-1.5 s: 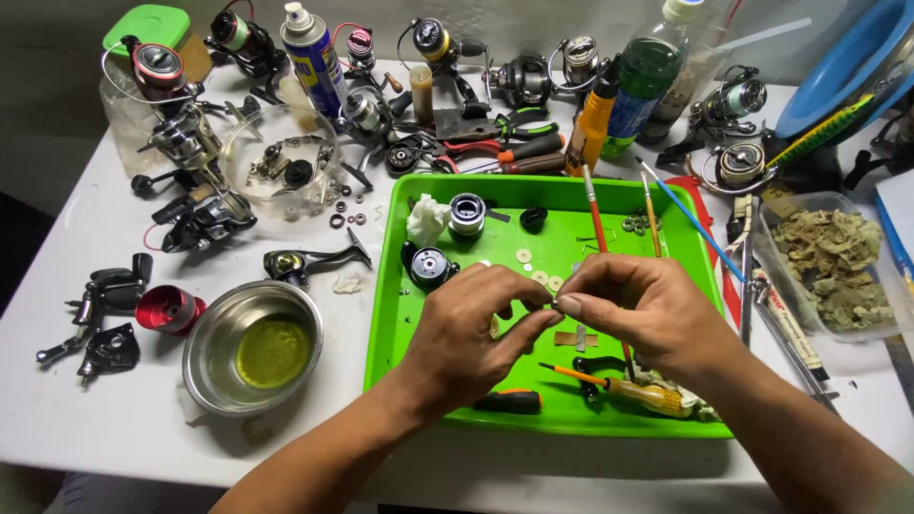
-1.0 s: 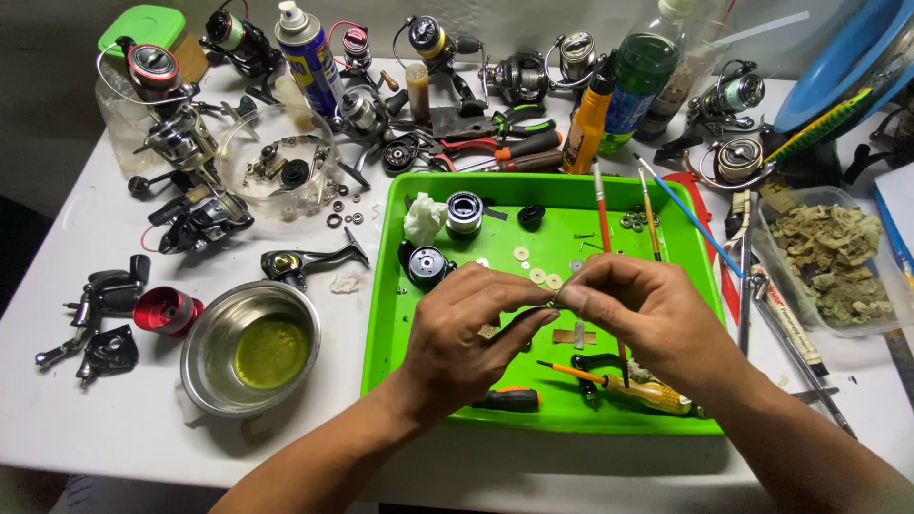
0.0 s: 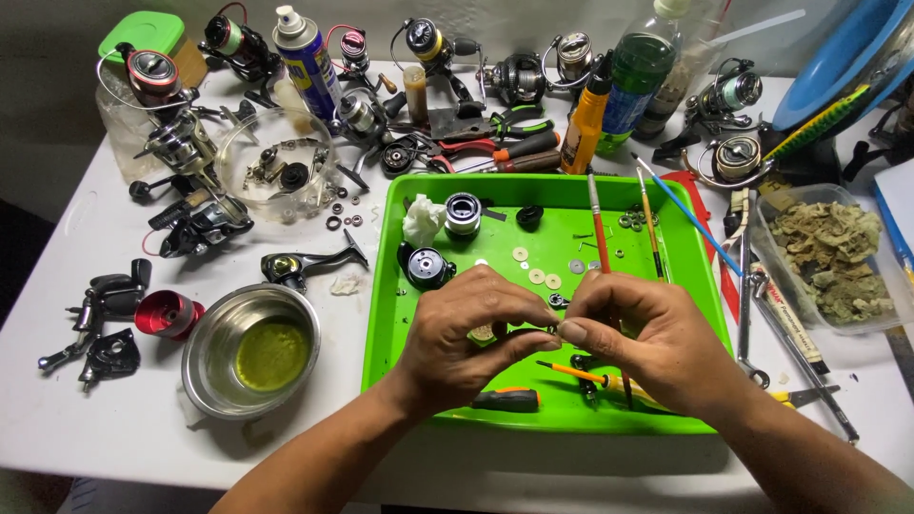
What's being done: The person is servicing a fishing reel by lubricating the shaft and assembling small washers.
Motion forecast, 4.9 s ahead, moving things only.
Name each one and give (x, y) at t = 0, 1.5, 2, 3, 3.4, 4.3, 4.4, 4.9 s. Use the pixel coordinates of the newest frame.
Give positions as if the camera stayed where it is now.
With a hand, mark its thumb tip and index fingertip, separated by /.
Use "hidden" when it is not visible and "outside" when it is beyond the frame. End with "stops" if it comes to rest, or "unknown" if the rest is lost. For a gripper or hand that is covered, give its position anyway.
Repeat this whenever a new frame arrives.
red-handled paintbrush: (610, 288) (657, 233) (613, 240) (552, 304) (620, 284) (657, 337) (660, 338) (663, 344)
small metal bearing: (553, 330) (473, 263) (434, 243) (473, 265) (475, 272) (494, 306) stops
left hand: (557, 345)/(552, 324) (472, 275)/(473, 262) (435, 254)/(436, 244) (477, 278)/(476, 261) (476, 283)/(479, 271) (494, 318)/(496, 299) stops
right hand: (567, 330)/(570, 336) (628, 242)/(593, 231) (570, 263)/(570, 251) (526, 309)/(512, 303) (593, 286)/(578, 284) (644, 341)/(616, 325) (646, 341)/(618, 325) (650, 349)/(623, 332)

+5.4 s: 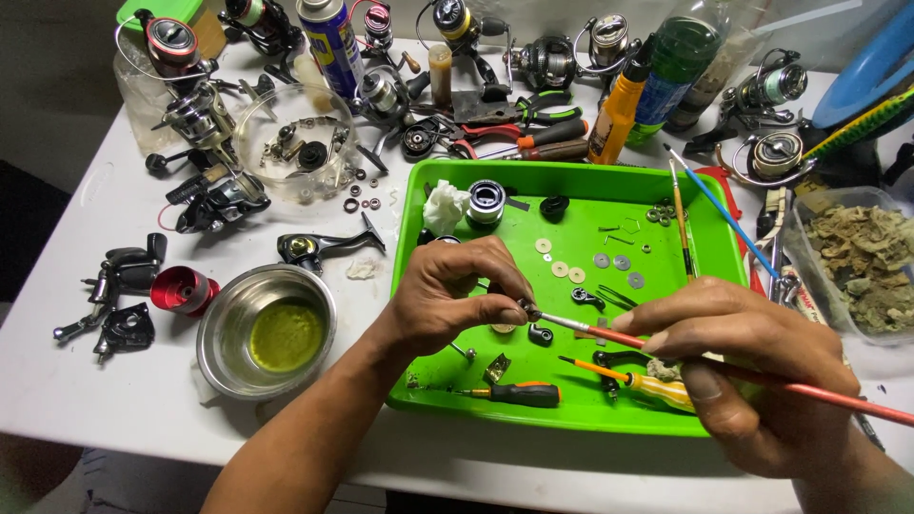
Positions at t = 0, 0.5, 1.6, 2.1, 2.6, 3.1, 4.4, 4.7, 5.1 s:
red-handled paintbrush: (711, 364) (708, 368) (587, 309) (579, 308) (663, 297) (644, 377) (657, 382) (667, 381) (675, 383)
small metal bearing: (526, 307) (521, 297) (497, 260) (499, 264) (503, 269) (505, 274) (505, 276) (507, 279) (510, 283)
left hand: (524, 316)/(525, 299) (516, 303)/(525, 291) (495, 272)/(501, 261) (501, 276)/(505, 263) (498, 276)/(507, 266) (502, 286)/(504, 268) (501, 282)/(515, 276) (504, 284)/(517, 278) (504, 286)/(522, 284)
right hand: (690, 363)/(654, 353) (677, 368)/(642, 348) (553, 316)/(544, 313) (546, 309)/(533, 306) (636, 285)/(611, 285) (626, 371)/(601, 345) (643, 392)/(610, 340) (653, 381)/(615, 333) (670, 387)/(625, 340)

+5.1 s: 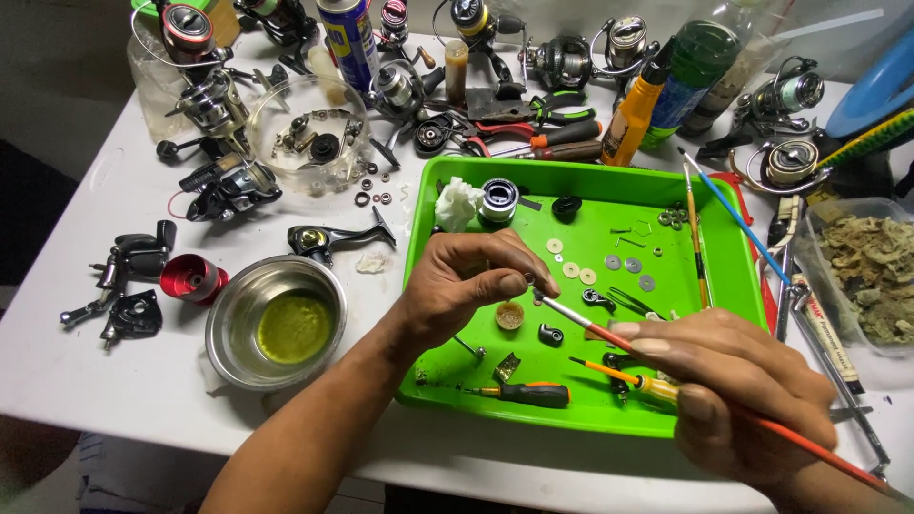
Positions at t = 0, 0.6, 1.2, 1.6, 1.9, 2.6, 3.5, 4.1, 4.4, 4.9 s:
red-handled paintbrush: (697, 384) (716, 371) (734, 277) (738, 279) (745, 310) (746, 368) (740, 380) (744, 371) (742, 374) (741, 383)
small metal bearing: (530, 280) (536, 286) (561, 313) (570, 343) (569, 344) (559, 326) stops
left hand: (524, 282)/(541, 281) (530, 293)/(542, 281) (553, 316)/(564, 305) (561, 350)/(575, 336) (560, 351)/(571, 336) (552, 326)/(563, 317) (556, 332)/(564, 319) (554, 337)/(562, 324) stops
right hand: (693, 389)/(646, 340) (711, 373)/(665, 344) (737, 265)/(708, 273) (728, 269)/(699, 285) (760, 298)/(725, 307) (759, 365)/(707, 351) (748, 382)/(696, 367) (758, 375)/(706, 355) (748, 377)/(704, 356) (740, 386)/(681, 373)

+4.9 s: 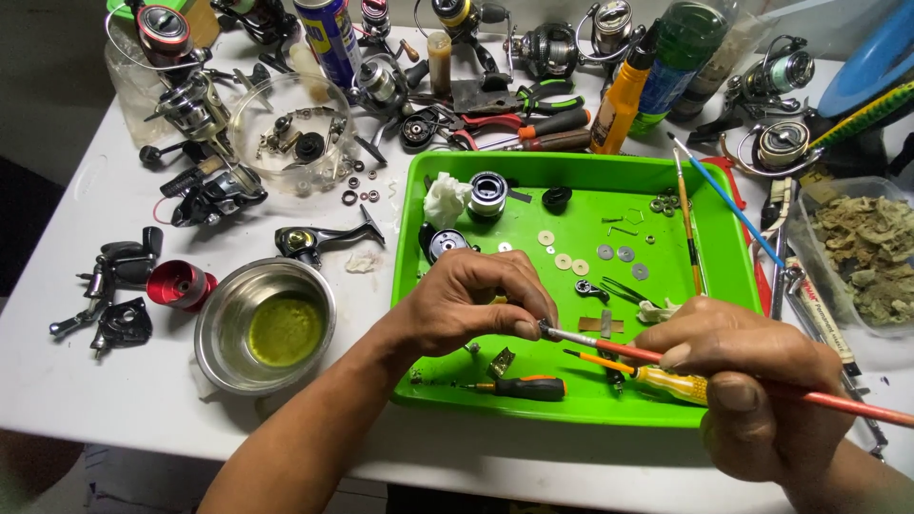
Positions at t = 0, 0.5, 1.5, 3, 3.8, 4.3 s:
red-handled paintbrush: (728, 374) (731, 378) (726, 391) (731, 390) (578, 304) (583, 305)
small metal bearing: (544, 327) (546, 327) (551, 328) (549, 332) (509, 264) (514, 274)
left hand: (540, 335)/(548, 321) (538, 333)/(550, 320) (547, 336)/(553, 320) (544, 336)/(551, 325) (509, 267)/(514, 261) (516, 279)/(520, 274)
right hand: (726, 377)/(669, 365) (733, 384)/(675, 365) (713, 398)/(688, 356) (720, 398)/(662, 374) (549, 300)/(538, 297) (548, 302)/(535, 296)

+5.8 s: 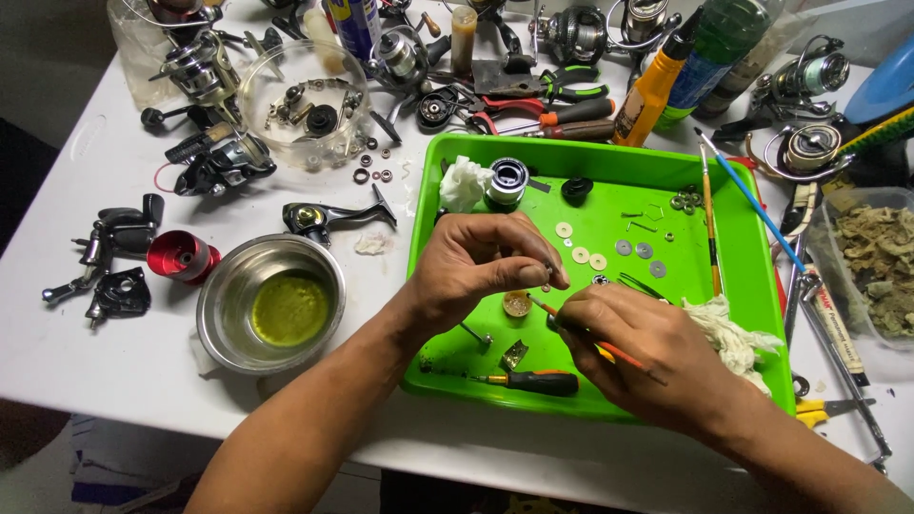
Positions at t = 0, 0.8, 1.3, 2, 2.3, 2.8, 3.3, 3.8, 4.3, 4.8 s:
red-handled paintbrush: (597, 341) (760, 325) (763, 335) (766, 351) (766, 362) (768, 378) (766, 390) (766, 397) (763, 389) (766, 376)
small metal bearing: (550, 270) (565, 302) (570, 311) (569, 318) (568, 320) stops
left hand: (546, 272)/(551, 272) (559, 316)/(562, 297) (568, 322)/(572, 305) (565, 325)/(567, 312) (566, 325)/(569, 311) (566, 326)/(569, 312) (565, 326)/(569, 313) (564, 328)/(569, 312) (567, 332)/(572, 319) (569, 334)/(576, 319)
right hand: (564, 331)/(564, 323) (789, 329)/(749, 315) (782, 338)/(741, 321) (780, 355)/(740, 340) (777, 371)/(728, 353) (773, 387)/(734, 359) (777, 405)/(739, 377) (770, 399)/(738, 380) (763, 393)/(727, 374) (777, 383)/(732, 359)

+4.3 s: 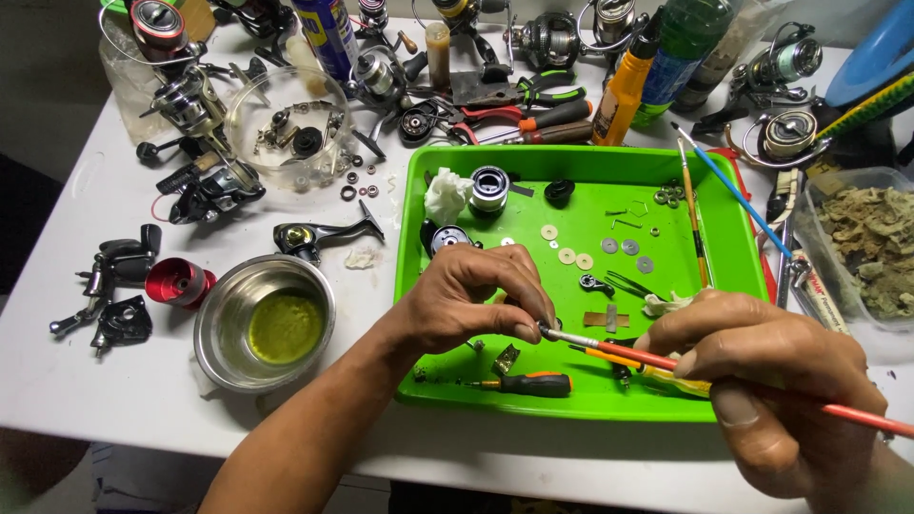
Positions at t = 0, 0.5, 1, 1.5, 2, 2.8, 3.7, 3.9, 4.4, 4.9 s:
red-handled paintbrush: (725, 380) (730, 367) (732, 358) (736, 348) (736, 318) (733, 329) (666, 427) (655, 433) (658, 435) (667, 431)
small metal bearing: (543, 327) (545, 327) (545, 330) (549, 332) (549, 333) (550, 335) (536, 310) stops
left hand: (540, 334)/(545, 322) (541, 337)/(548, 321) (542, 339)/(549, 323) (543, 342)/(550, 326) (546, 346)/(551, 325) (546, 346)/(549, 329) (533, 318)/(538, 306) stops
right hand: (725, 384)/(691, 367) (738, 373)/(698, 352) (735, 359)/(693, 345) (741, 351)/(705, 330) (737, 312)/(707, 308) (747, 325)/(711, 320) (674, 461)/(658, 421) (658, 459)/(641, 421) (656, 452)/(639, 426) (667, 459)/(655, 434)

